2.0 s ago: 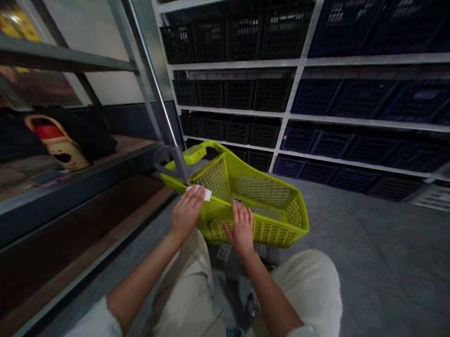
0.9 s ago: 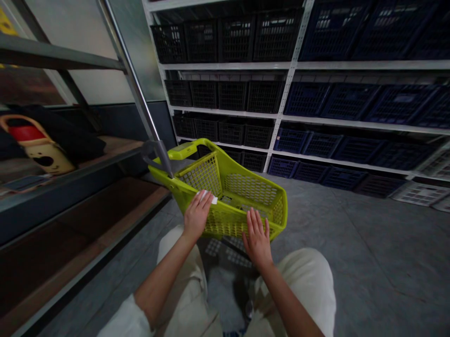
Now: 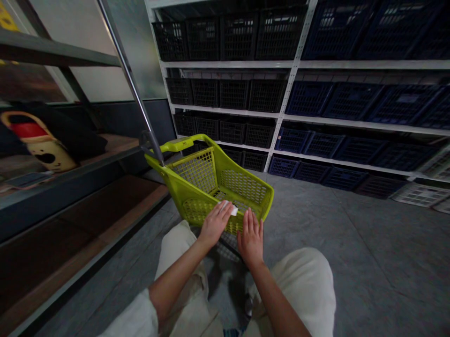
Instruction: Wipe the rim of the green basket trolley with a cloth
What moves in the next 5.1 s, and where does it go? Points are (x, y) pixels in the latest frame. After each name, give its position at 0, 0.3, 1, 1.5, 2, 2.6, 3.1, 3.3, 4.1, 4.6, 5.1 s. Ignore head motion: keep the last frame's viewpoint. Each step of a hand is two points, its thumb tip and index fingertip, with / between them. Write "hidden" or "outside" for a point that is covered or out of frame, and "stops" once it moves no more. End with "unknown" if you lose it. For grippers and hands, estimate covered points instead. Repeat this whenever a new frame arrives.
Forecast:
white cloth: (231, 210) (208, 196) (235, 210) (224, 204) (233, 210) (211, 199) (230, 210) (210, 198) (212, 200) (228, 212) (201, 193)
left hand: (224, 217)/(233, 207) (202, 204)/(210, 193) (232, 223)/(241, 212) (216, 212)/(228, 202) (233, 222)/(242, 211) (204, 204)/(213, 194) (224, 219)/(233, 209) (203, 204)/(212, 194) (204, 206)/(213, 197) (222, 223)/(233, 211) (195, 201)/(204, 190)
right hand: (242, 230)/(246, 211) (237, 229)/(243, 211) (239, 230)/(242, 211) (237, 230)/(242, 211) (238, 231)/(241, 212) (233, 231)/(237, 212) stops

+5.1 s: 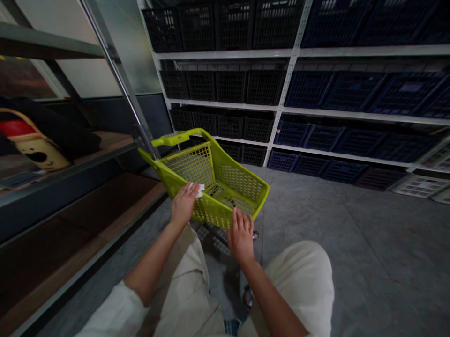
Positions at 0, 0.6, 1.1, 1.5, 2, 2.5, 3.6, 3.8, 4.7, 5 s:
white cloth: (198, 189) (228, 206) (212, 197) (229, 206) (206, 193) (221, 201) (193, 186) (212, 196) (217, 198) (232, 207)
left hand: (192, 197)/(201, 186) (222, 217)/(232, 206) (204, 206)/(213, 194) (222, 218)/(233, 207) (201, 203)/(209, 191) (212, 209)/(222, 200) (186, 194)/(195, 183) (206, 208)/(215, 196) (210, 210)/(219, 197) (229, 221)/(239, 210)

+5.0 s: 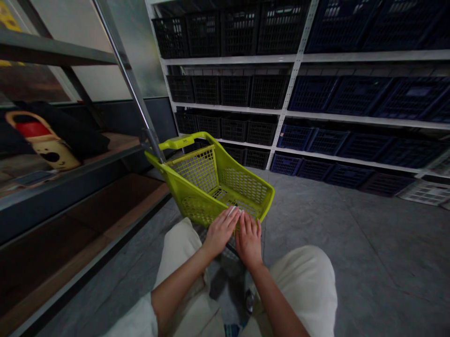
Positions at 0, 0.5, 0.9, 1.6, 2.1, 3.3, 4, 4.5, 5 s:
green basket trolley: (211, 184) (211, 185) (211, 185) (211, 185) (212, 187) (214, 189) (221, 191) (220, 196) (218, 196)
white cloth: (234, 210) (208, 191) (235, 209) (229, 208) (238, 215) (250, 218) (288, 220) (286, 215) (272, 212)
left hand: (230, 223)/(241, 212) (201, 200)/(210, 190) (229, 222)/(238, 211) (223, 223)/(234, 209) (241, 232)/(250, 211) (240, 224)/(251, 208) (260, 220)/(267, 204) (262, 224)/(270, 206) (257, 226)/(268, 209)
right hand: (239, 230)/(241, 211) (236, 230)/(240, 212) (240, 230)/(242, 212) (235, 230)/(239, 212) (244, 231)/(247, 212) (256, 227)/(250, 209) (291, 223)/(285, 213) (286, 226)/(281, 212) (272, 227)/(266, 210)

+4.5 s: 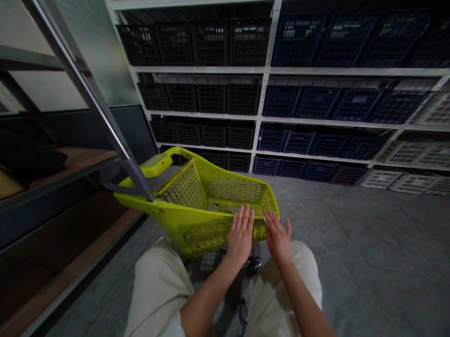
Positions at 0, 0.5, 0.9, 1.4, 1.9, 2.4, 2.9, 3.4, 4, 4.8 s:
white cloth: (269, 216) (257, 216) (260, 217) (259, 217) (261, 219) (273, 221) (275, 224) (270, 221) (272, 222) (274, 223)
left hand: (248, 229)/(254, 210) (243, 232)/(252, 214) (244, 233)/(251, 214) (243, 234)/(250, 215) (244, 235)/(249, 215) stops
right hand: (271, 227)/(265, 214) (258, 230)/(251, 214) (259, 230)/(253, 214) (257, 229)/(251, 214) (261, 231)/(255, 215) (271, 231)/(265, 216) (278, 232)/(272, 218) (272, 235)/(264, 219) (272, 235)/(264, 220) (277, 235)/(271, 220)

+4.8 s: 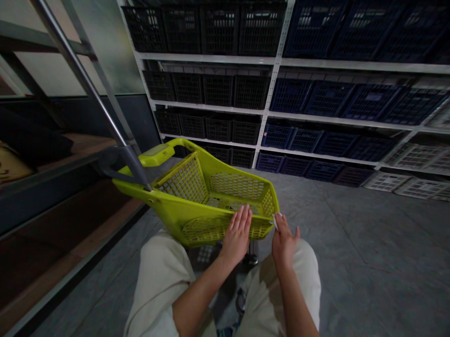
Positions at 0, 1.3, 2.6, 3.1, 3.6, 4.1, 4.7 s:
white cloth: (277, 219) (278, 219) (279, 218) (265, 215) (257, 213) (262, 215) (271, 216)
right hand: (279, 230)/(274, 215) (281, 233)/(276, 216) (283, 231)/(276, 216) (269, 229)/(260, 214) (255, 227)/(248, 210) (263, 229)/(257, 212) (270, 230)/(266, 213)

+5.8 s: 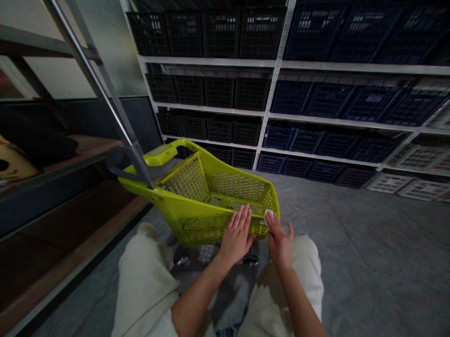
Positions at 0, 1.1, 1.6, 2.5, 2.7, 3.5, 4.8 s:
white cloth: (269, 215) (256, 211) (255, 212) (274, 220) (271, 218) (257, 215) (274, 232)
right hand: (274, 232)/(265, 215) (258, 229)/(250, 212) (255, 229)/(248, 212) (277, 235)/(269, 219) (269, 233)/(265, 215) (254, 232)/(248, 212) (279, 239)/(272, 230)

